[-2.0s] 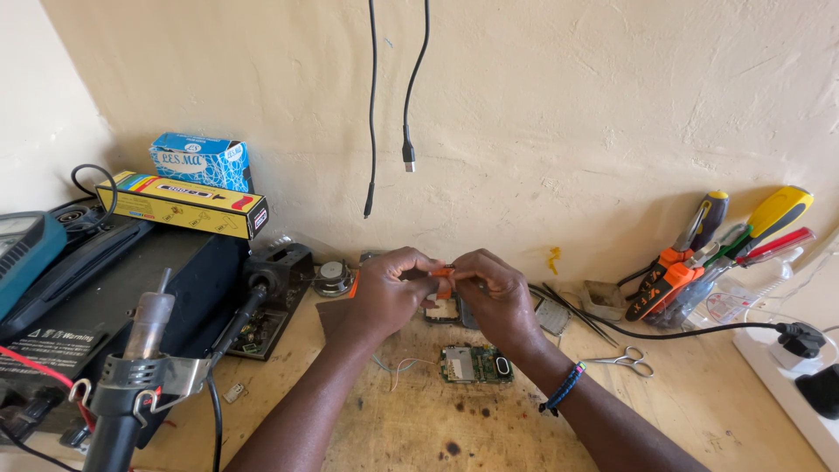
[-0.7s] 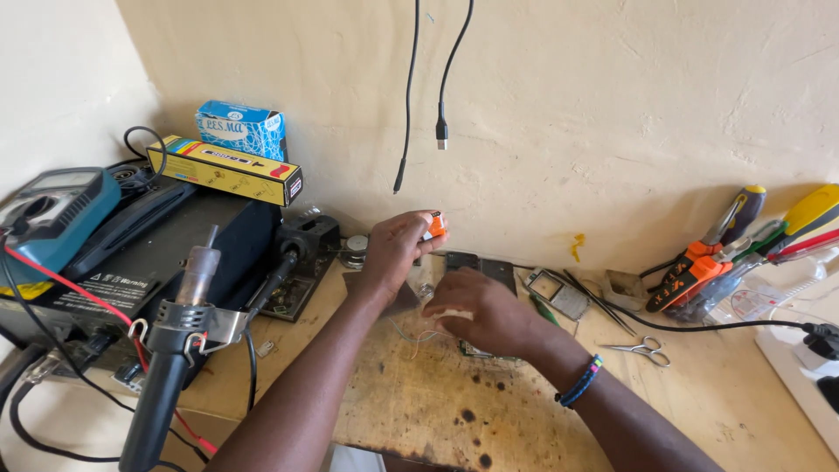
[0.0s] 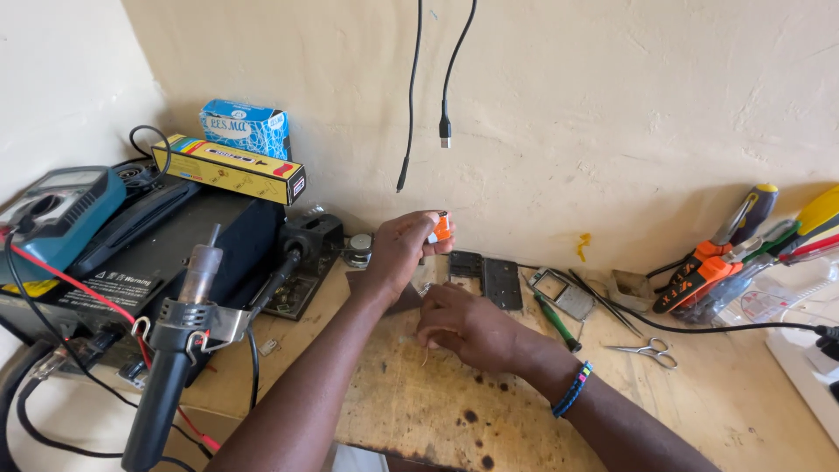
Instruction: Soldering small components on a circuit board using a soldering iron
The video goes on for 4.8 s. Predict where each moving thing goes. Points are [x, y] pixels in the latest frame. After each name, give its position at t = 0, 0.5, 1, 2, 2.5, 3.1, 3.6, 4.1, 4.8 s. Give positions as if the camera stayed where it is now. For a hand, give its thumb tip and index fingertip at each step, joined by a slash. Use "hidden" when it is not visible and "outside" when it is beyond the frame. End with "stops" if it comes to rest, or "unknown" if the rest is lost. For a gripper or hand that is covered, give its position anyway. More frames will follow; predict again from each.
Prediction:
orange and white phone battery: [439, 229] [447, 230] [451, 244] [443, 240] [449, 241] [457, 245] [458, 246] [445, 236] [448, 229]
thin orange and white wire: [427, 346] [459, 255] [482, 250] [481, 246] [480, 238] [480, 248] [480, 252] [482, 256] [474, 253]
left hand: [437, 218]/[448, 214] [442, 225]/[452, 215] [440, 222]/[455, 219] [449, 232]/[442, 220] [459, 249]/[450, 225] [467, 258]/[460, 236] [467, 257]/[465, 231] [457, 255]/[440, 223] [457, 231]/[456, 217]
right hand: [421, 340]/[421, 341] [471, 261]/[466, 258] [492, 249]/[488, 249] [492, 247]/[487, 250] [494, 246]/[487, 248] [493, 249]/[486, 249] [492, 248]/[486, 251] [488, 251]/[489, 247] [483, 250]/[482, 249]

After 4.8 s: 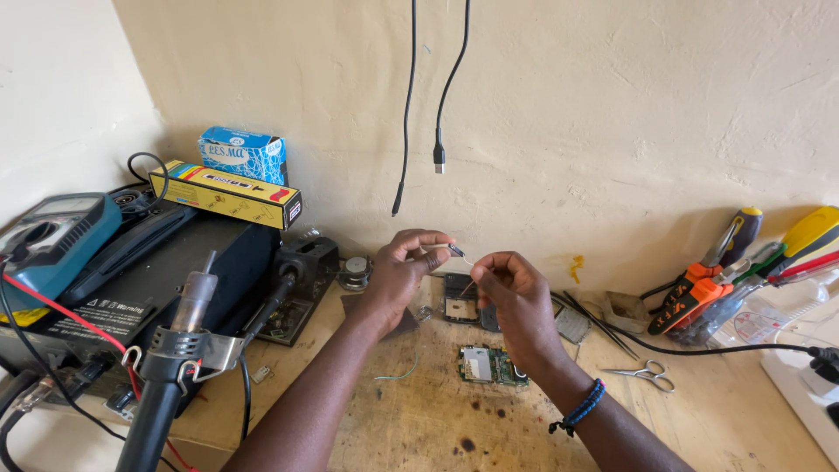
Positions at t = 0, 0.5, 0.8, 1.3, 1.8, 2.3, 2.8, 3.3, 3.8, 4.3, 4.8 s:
orange and white phone battery: [443, 249] [464, 257] [470, 253] [488, 261] [458, 287] [472, 271] stops
thin orange and white wire: [469, 273] [460, 276] [454, 277] [442, 280] [415, 263] [434, 275] [433, 282] [436, 272] [447, 284] hidden hidden
left hand: [452, 251]/[451, 237] [454, 263]/[460, 258] [464, 262]/[467, 259] [454, 266]/[457, 264] [425, 241]/[426, 237] [453, 264]/[454, 260] [462, 263]/[462, 261] [459, 263]/[463, 261] [465, 258]/[468, 264] [471, 263]/[475, 269] [476, 271]/[478, 272]
right hand: [478, 270]/[476, 269] [477, 272]/[477, 279] [471, 275]/[474, 283] [480, 268]/[480, 265] [464, 290]/[464, 289] [478, 276]/[479, 273] stops

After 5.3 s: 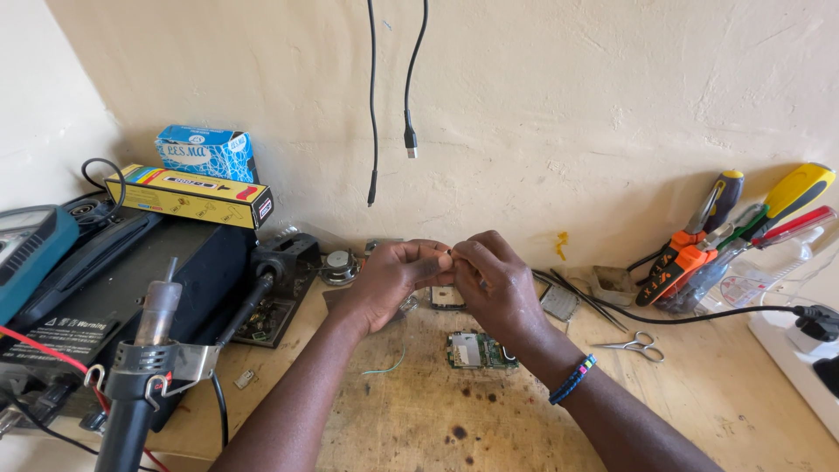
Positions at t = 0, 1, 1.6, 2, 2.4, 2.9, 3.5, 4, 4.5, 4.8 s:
orange and white phone battery: [455, 257] [452, 259] [457, 253] [454, 257] [453, 258] [427, 290] [432, 296] [436, 301] stops
thin orange and white wire: hidden hidden [440, 270] [430, 280] [421, 289] [410, 301] [412, 304] [418, 306] stops
left hand: [456, 258]/[459, 259] [456, 262]/[457, 261] [446, 251]/[447, 253] [450, 259]/[450, 258] [446, 258]/[447, 263] [425, 280]/[428, 288] [429, 288]/[429, 293] stops
right hand: [461, 259]/[453, 255] [459, 261]/[460, 260] [463, 261]/[465, 256] [461, 265]/[462, 264] [463, 264]/[463, 267] [437, 289]/[435, 291] [440, 296]/[441, 291] [441, 299]/[445, 297] [448, 269]/[446, 294] [448, 268]/[448, 293]

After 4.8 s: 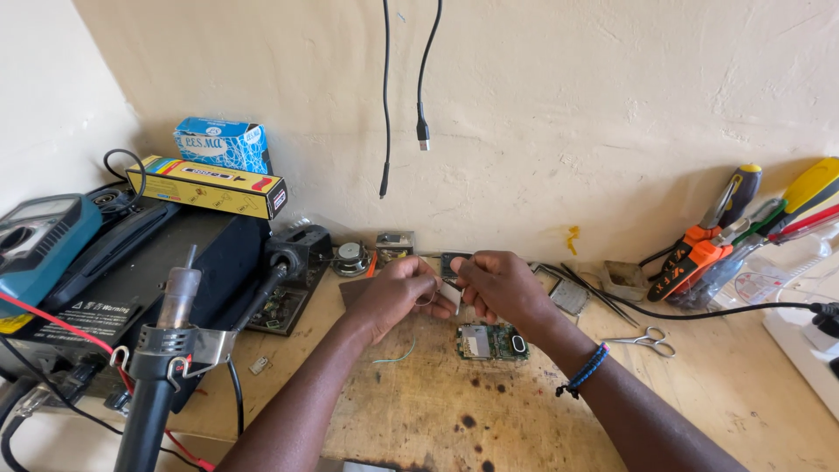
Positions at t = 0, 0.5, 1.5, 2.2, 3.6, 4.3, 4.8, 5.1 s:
black soldering iron: [273, 285] [273, 285] [283, 273] [515, 217] [508, 212] [503, 234] [498, 237] [498, 239]
right hand: [457, 259]/[457, 284] [417, 243]/[422, 248] [290, 283]/[271, 281] [520, 188]/[518, 189] [488, 204]/[503, 199] [490, 225]/[500, 222] [484, 231]/[494, 228] [482, 231]/[493, 230]

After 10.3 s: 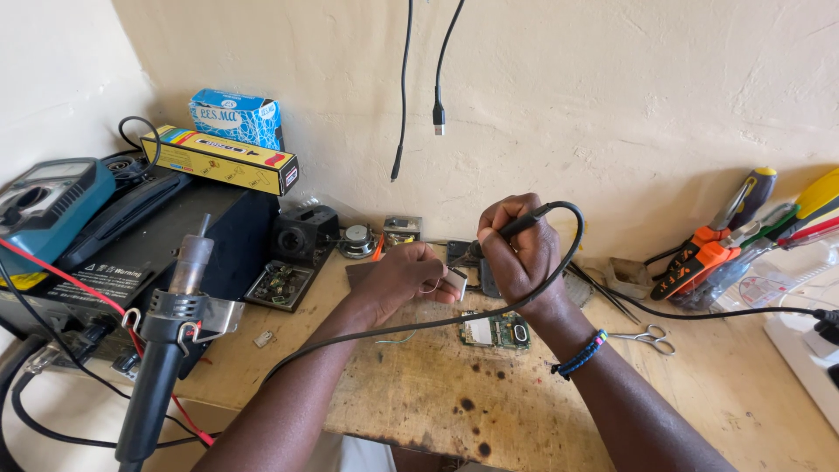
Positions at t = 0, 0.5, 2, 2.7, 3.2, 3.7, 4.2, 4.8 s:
thin green wire: [397, 341] [397, 341] [397, 341] [397, 341] [399, 345] [404, 342] [427, 357] [430, 355]
black soldering iron: [506, 229] [513, 228] [482, 251] stops
left hand: [448, 268]/[445, 274] [449, 269]/[446, 274] [446, 271]/[446, 273] [425, 294]/[416, 299] [430, 336]/[413, 325] [420, 332]/[415, 328] [421, 334]/[421, 331] [425, 318]/[425, 320]
right hand: [488, 228]/[497, 227] [496, 220]/[508, 222] [458, 289]/[460, 266] [472, 278]/[460, 263] [470, 278]/[459, 266] [468, 280]/[458, 267] stops

